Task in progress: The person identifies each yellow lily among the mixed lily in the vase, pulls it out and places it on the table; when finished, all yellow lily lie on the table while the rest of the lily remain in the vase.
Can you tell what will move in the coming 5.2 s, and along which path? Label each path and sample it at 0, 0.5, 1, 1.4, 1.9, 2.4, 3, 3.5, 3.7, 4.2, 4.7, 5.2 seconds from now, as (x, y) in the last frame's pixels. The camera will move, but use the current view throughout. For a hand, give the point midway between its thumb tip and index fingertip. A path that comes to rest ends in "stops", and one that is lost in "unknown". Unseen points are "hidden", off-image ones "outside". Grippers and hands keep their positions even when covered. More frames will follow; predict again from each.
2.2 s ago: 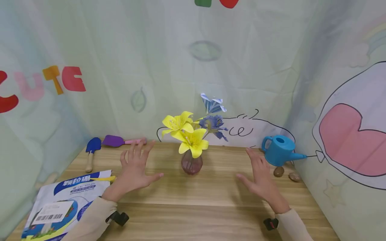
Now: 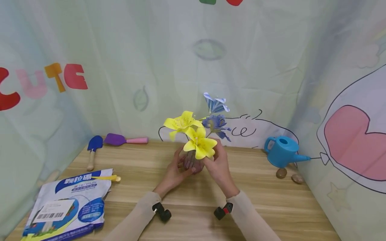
yellow lily: (199, 143) (204, 129) (220, 114) (238, 110) (247, 115) (242, 129) (233, 139) (226, 144) (227, 145) (229, 146) (225, 147) (225, 147)
right hand: (195, 146) (199, 134) (212, 120) (232, 113) (239, 121) (236, 132) (227, 145) (223, 148) (225, 147) (230, 146) (223, 144) (208, 147)

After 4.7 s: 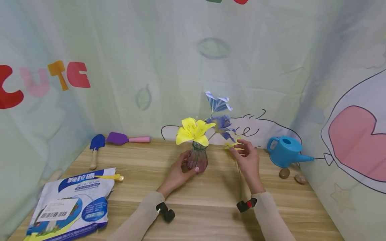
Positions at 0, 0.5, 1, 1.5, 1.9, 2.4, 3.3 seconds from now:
yellow lily: (194, 132) (194, 132) (194, 132) (194, 132) (194, 131) (198, 118) (220, 96)
right hand: (226, 144) (211, 147) (198, 145) (189, 146) (190, 144) (192, 134) (205, 116)

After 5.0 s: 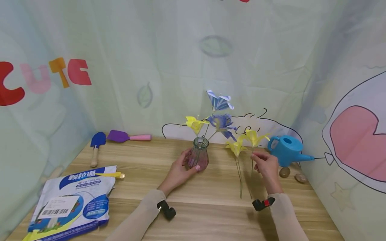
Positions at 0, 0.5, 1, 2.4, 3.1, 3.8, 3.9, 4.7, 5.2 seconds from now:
yellow lily: (254, 139) (252, 146) (248, 149) (255, 150) stops
yellow lily: (196, 125) (196, 125) (196, 125) (196, 125) (196, 125) (190, 129) (191, 129) (204, 105) (214, 94)
right hand: (244, 153) (243, 160) (239, 163) (211, 147) (194, 139) (187, 140) (187, 139) (195, 119) (203, 110)

